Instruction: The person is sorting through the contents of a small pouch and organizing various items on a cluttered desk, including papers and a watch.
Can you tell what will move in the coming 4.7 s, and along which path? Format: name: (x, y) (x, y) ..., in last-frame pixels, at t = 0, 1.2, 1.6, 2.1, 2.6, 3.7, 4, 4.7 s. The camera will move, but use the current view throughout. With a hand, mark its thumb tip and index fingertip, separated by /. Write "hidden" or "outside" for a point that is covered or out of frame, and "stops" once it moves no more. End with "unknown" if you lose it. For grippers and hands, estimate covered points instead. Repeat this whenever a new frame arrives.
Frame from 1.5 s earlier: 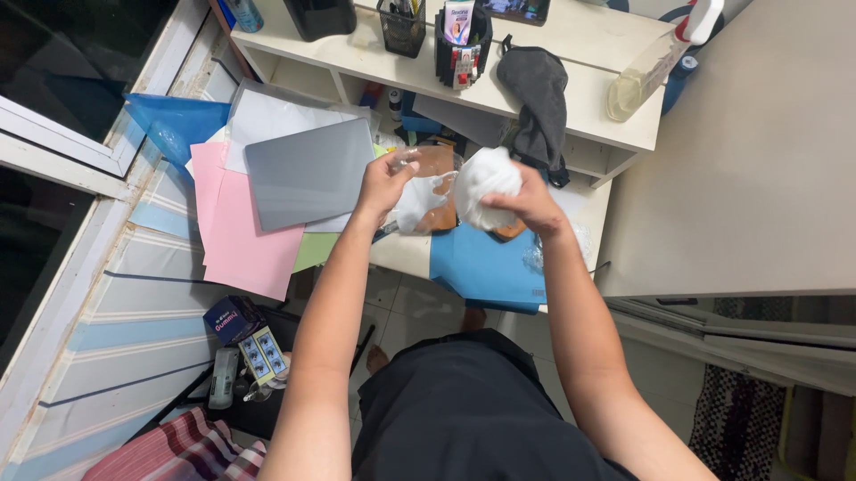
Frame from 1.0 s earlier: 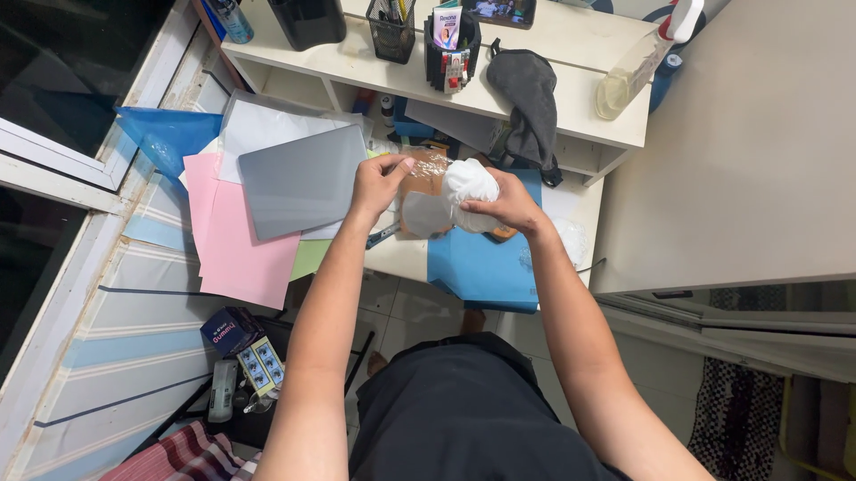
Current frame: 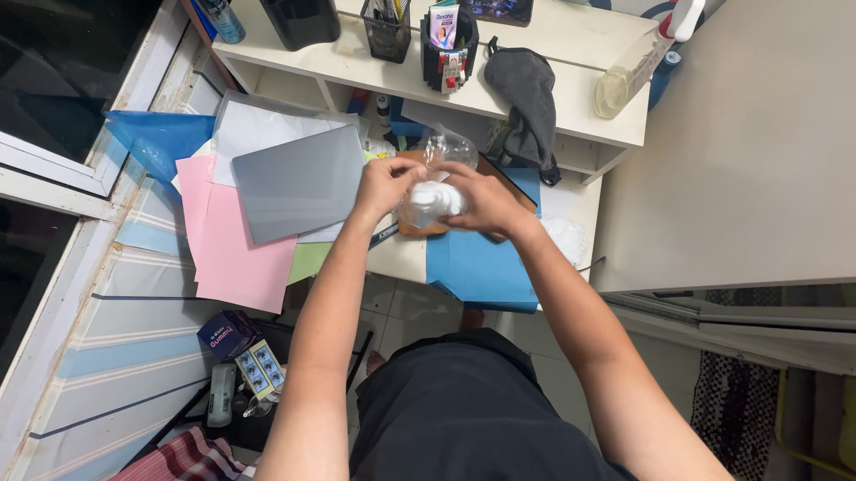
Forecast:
clear plastic bag of white face masks: (436, 191) (446, 157) (432, 167) (447, 164) (404, 174) (481, 146) (504, 121) (530, 97)
left hand: (425, 170)/(423, 165) (443, 193)/(446, 186) (458, 211)/(458, 200) (424, 178)/(402, 149) (423, 193)/(404, 167) (484, 149)/(461, 124) (513, 138)/(486, 114) (544, 118)/(523, 100)
right hand: (441, 224)/(437, 192) (454, 166)/(480, 152) (447, 180)/(462, 152) (468, 173)/(475, 152) (427, 170)/(433, 169) (504, 177)/(507, 157) (526, 130)/(532, 132) (533, 135)/(541, 115)

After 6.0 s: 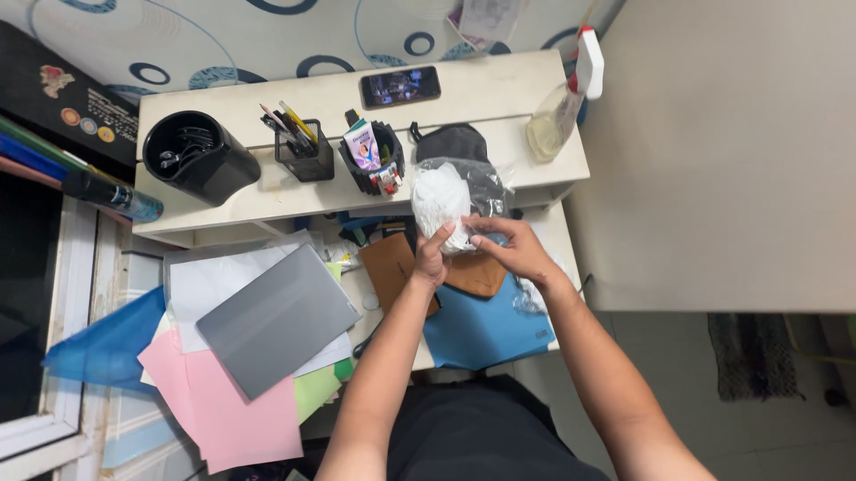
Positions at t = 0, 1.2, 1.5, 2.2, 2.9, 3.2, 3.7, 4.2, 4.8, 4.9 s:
clear plastic bag of white face masks: (445, 202) (518, 216) (508, 231) (468, 274) (471, 291) (493, 284) (507, 284) (495, 281) stops
clear plastic bag of white face masks: (531, 295) (531, 295) (531, 295) (531, 295) (531, 295) (531, 295) (531, 295) (531, 295) (531, 263) (533, 260)
left hand: (463, 221)/(446, 195) (463, 223)/(430, 195) (446, 200)/(447, 198) (451, 252)/(455, 236) (490, 264)/(493, 261) (492, 264)/(484, 253) (481, 247)/(481, 245) (498, 249)/(494, 243) (494, 257)/(492, 252) (493, 258)/(490, 253)
right hand: (467, 238)/(462, 222) (506, 185)/(502, 176) (502, 201)/(497, 194) (469, 226)/(468, 227) (496, 259)/(515, 229) (512, 265)/(519, 231) (543, 263)/(547, 241) (536, 272)/(544, 256) (525, 276)/(538, 255) (537, 267)/(541, 253)

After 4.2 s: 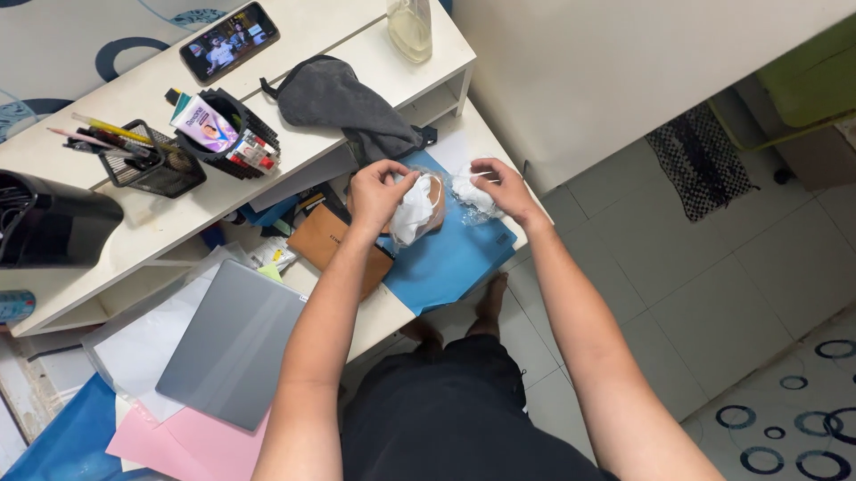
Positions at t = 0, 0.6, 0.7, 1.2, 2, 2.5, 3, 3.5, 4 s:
clear plastic bag of white face masks: (475, 191) (466, 176) (466, 173) (485, 145) (449, 121) (441, 184) (430, 199) (409, 139) (379, 149)
left hand: (414, 175)/(408, 170) (419, 184)/(414, 180) (417, 187)/(412, 182) (422, 176)/(419, 170) (417, 184)/(375, 133) (433, 167)/(431, 160) (402, 176)/(406, 175) (368, 176)/(333, 171) (392, 146)/(304, 149)
right hand: (468, 180)/(470, 162) (467, 191)/(471, 164) (474, 176)/(473, 161) (498, 134)/(497, 101) (462, 106)/(450, 102) (489, 111)/(456, 86) (450, 177)/(453, 161) (456, 120)/(477, 116) (428, 186)/(429, 146)

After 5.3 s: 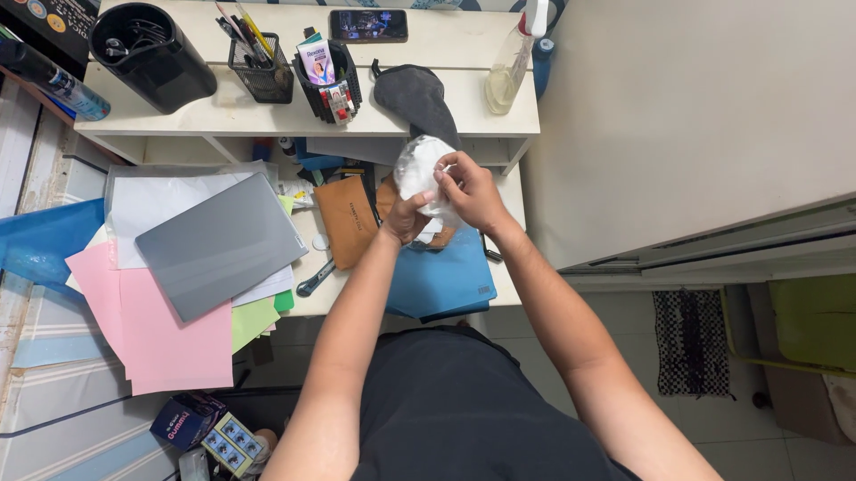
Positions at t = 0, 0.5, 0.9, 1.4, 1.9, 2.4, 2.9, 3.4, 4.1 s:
clear plastic bag of white face masks: (429, 231) (429, 231) (429, 231) (429, 231) (429, 231) (429, 231) (424, 209) (414, 198) (418, 206)
clear plastic bag of white face masks: (427, 174) (437, 163) (419, 173) (388, 193) (498, 234) (513, 227) (511, 220) (466, 216) (483, 225)
left hand: (437, 193)/(438, 161) (432, 169)/(421, 145) (397, 190)/(398, 171) (379, 192)/(374, 186) (490, 248)/(479, 235) (514, 282)/(483, 241) (454, 243)/(464, 224) (439, 217)/(426, 210) (432, 218)/(420, 213)
right hand: (437, 174)/(436, 170) (444, 169)/(450, 153) (430, 168)/(462, 139) (408, 205)/(432, 173) (532, 218)/(518, 203) (521, 222)/(528, 212) (510, 222)/(536, 214) (468, 220)/(496, 205) (480, 234)/(512, 223)

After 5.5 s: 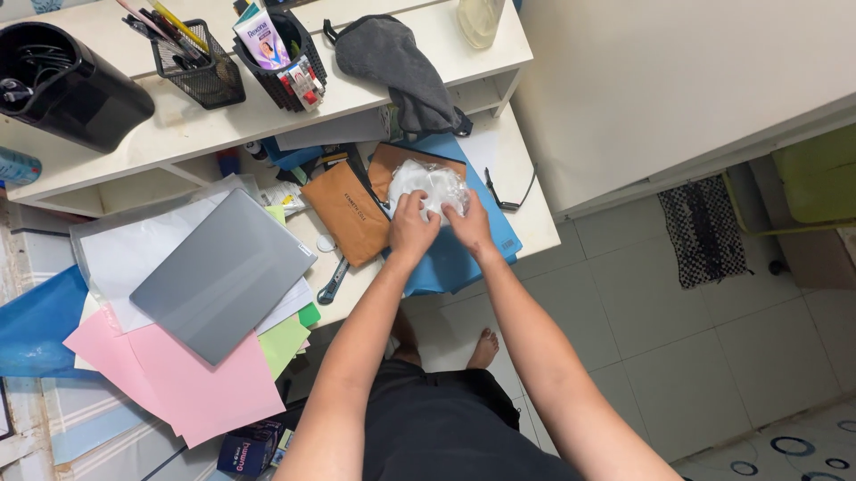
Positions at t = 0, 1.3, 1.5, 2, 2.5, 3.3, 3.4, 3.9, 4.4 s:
clear plastic bag of white face masks: (444, 191) (437, 169) (465, 178) (491, 229) (529, 260) (537, 246) (527, 249) (477, 239) (474, 240)
left hand: (429, 214)/(425, 199) (461, 206)/(468, 197) (495, 224)/(501, 213) (467, 233)/(455, 205) (512, 271)/(479, 226) (532, 241)/(502, 203) (531, 245)/(505, 209) (463, 233)/(434, 200) (487, 248)/(439, 198)
right hand: (438, 204)/(454, 193) (491, 170)/(466, 164) (488, 177)/(487, 165) (548, 228)/(546, 199) (558, 273)/(564, 234) (557, 305)/(557, 257) (539, 304)/(535, 258) (513, 258)/(507, 232) (483, 263)/(486, 248)

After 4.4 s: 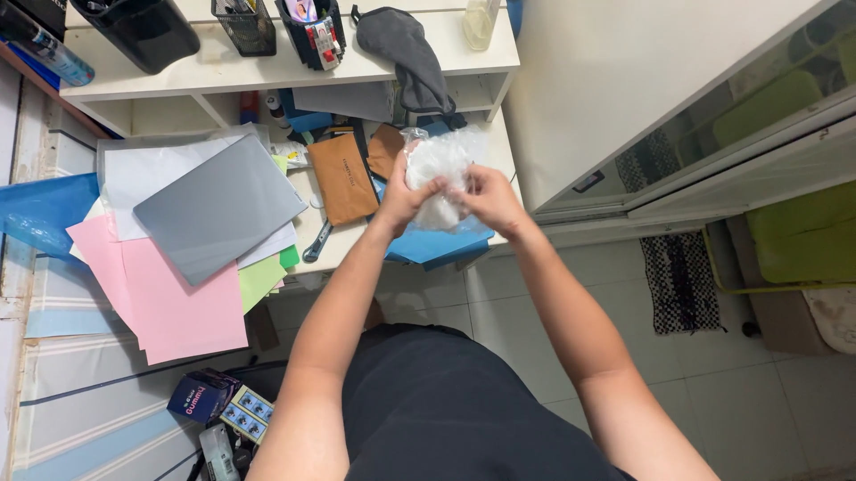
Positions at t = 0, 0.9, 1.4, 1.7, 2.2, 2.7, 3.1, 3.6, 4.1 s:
clear plastic bag of white face masks: (440, 175) (433, 172) (447, 159) (483, 187) (434, 169) (383, 143) (374, 138) (402, 107) (397, 94)
left hand: (449, 179)/(418, 139) (434, 173)/(408, 150) (444, 160)/(416, 131) (455, 169)/(453, 139) (377, 133)/(392, 134) (355, 120)/(352, 112) (341, 107)/(341, 104) (389, 125)/(366, 86) (393, 92)/(379, 86)
right hand: (445, 194)/(450, 185) (446, 197)/(441, 184) (481, 165)/(482, 155) (511, 163)/(515, 153) (471, 128)/(466, 130) (409, 101)/(410, 99) (398, 96)/(394, 86) (439, 91)/(423, 83) (410, 131)/(405, 78)

